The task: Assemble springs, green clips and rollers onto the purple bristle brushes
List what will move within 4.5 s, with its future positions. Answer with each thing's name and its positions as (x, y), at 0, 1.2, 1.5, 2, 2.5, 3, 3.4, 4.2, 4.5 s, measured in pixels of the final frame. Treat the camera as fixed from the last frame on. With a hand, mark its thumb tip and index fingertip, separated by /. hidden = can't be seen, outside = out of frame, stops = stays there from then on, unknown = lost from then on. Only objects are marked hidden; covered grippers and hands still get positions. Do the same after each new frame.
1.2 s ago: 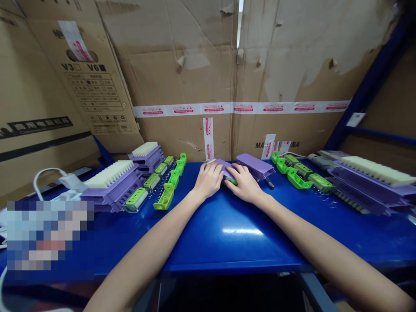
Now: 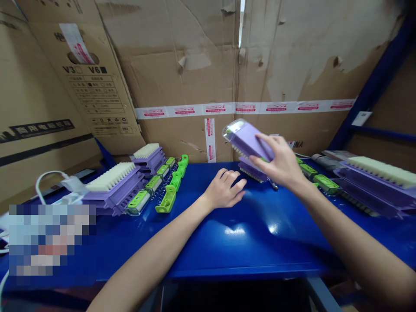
purple bristle brush: (249, 141) (308, 151) (308, 153) (311, 155) (316, 158) (322, 162) stops
purple bristle brush: (252, 169) (252, 169) (252, 169) (252, 169) (252, 169) (249, 168) (222, 170) stops
left hand: (242, 193)/(244, 182) (243, 192)/(243, 181) (243, 192)/(243, 181) (242, 191)/(243, 181) (242, 191)/(243, 181) (242, 188)/(240, 176) (233, 181)/(229, 169) (222, 173)/(218, 164) (226, 176)/(220, 164)
right hand: (252, 157)/(256, 135) (302, 150)/(323, 146) (306, 153)/(324, 148) unknown

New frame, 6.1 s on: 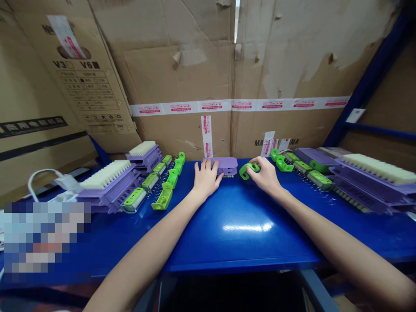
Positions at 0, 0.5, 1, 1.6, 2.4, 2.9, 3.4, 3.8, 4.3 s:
green end clip: (248, 170) (246, 171) (247, 171) (237, 170) stops
left hand: (222, 173)/(217, 161) (222, 173)/(217, 161) (222, 173)/(216, 162) (222, 173)/(215, 162) (232, 181)/(219, 165) (233, 181)/(218, 158) (232, 180)/(219, 161) (228, 179)/(219, 161) (224, 181)/(223, 163)
right hand: (249, 166)/(251, 165) (246, 178)/(246, 161) (247, 173)/(248, 168) (237, 165)/(237, 162) (239, 166)/(237, 164) (239, 165)/(238, 162) (237, 169)/(236, 160) (236, 168)/(236, 157) (233, 173)/(234, 160)

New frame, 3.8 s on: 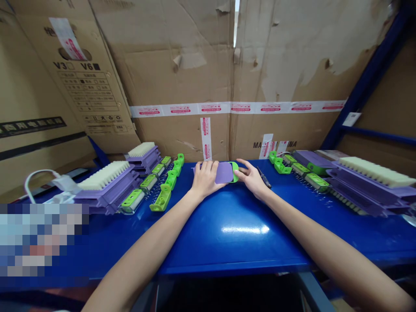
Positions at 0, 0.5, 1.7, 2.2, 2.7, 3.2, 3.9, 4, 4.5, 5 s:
purple bristle brush: (216, 172) (217, 173) (216, 174) (224, 169) (225, 172) (223, 169) (217, 166) stops
green end clip: (235, 172) (235, 172) (234, 169) (234, 180) (226, 185) hidden hidden hidden hidden hidden
left hand: (227, 181)/(218, 162) (222, 182)/(221, 164) (225, 183)/(231, 164) (228, 181)/(227, 166) (233, 187)/(229, 171) (222, 176)/(220, 166) (215, 174)/(214, 163) stops
right hand: (234, 170)/(235, 159) (232, 175)/(233, 162) (229, 177)/(232, 161) (236, 169)/(240, 157) (250, 158)/(247, 161) (243, 165)/(240, 161) (242, 174)/(239, 173) (248, 168)/(247, 168) (291, 166)/(293, 163) unknown

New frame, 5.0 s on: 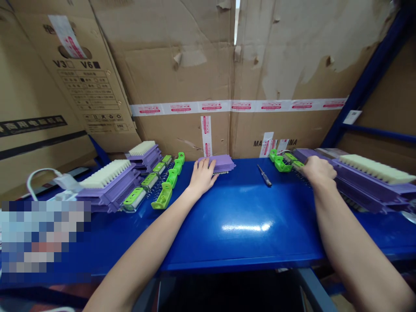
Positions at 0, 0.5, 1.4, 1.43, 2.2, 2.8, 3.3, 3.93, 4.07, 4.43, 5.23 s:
small green plate with holes: hidden hidden (235, 169) (235, 171) (240, 170) (240, 170) (237, 172) (237, 173) (232, 174) (232, 174) (234, 178)
metal coil spring: hidden hidden (287, 187) (287, 187) (279, 189) (240, 162) (228, 183) stops

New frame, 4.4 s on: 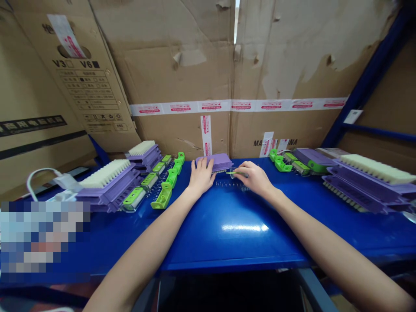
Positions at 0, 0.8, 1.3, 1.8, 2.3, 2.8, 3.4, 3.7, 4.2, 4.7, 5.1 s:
small green plate with holes: (232, 173) (234, 178) (233, 181) stops
metal coil spring: (229, 184) (229, 184) (229, 184) (225, 180) (223, 179) (222, 175) (229, 173) hidden hidden hidden hidden
left hand: (215, 172)/(212, 160) (215, 167)/(216, 160) (226, 178)/(224, 177) (227, 184)/(225, 178) (225, 182)/(226, 178) (225, 176)/(225, 174) (231, 181)/(234, 172) (231, 185)/(232, 180) (233, 178)/(235, 179) (235, 175)/(232, 176) (230, 175)/(229, 180)
right hand: (235, 173)/(233, 173) (236, 178)/(234, 176) (230, 191)/(228, 182) (238, 170)/(239, 163) (239, 167)/(241, 157) (241, 164)/(244, 155) (234, 169)/(234, 167) (239, 166)/(238, 164) (234, 172)/(232, 171) (235, 173)/(233, 170) (231, 178)/(231, 175)

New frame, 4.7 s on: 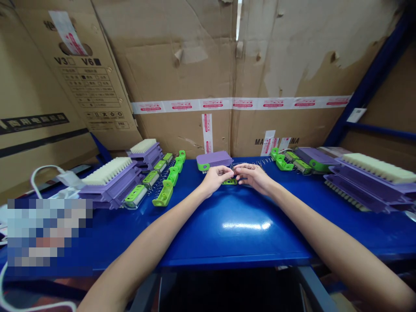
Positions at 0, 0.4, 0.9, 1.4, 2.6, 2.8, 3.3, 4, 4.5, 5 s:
small green plate with holes: (229, 182) (229, 182) (229, 182) (229, 182) (226, 180) (227, 181) (232, 183) (223, 172) (227, 172) (228, 172)
left hand: (236, 174)/(233, 174) (231, 174)/(230, 178) (230, 176)/(228, 177) (229, 176)/(226, 178) (229, 177)/(223, 176) (230, 177)/(224, 176) (231, 178)/(226, 180) (226, 176)/(228, 174) (235, 180)/(233, 175) (232, 178)/(235, 170)
right hand: (236, 171)/(234, 169) (232, 176)/(232, 173) stops

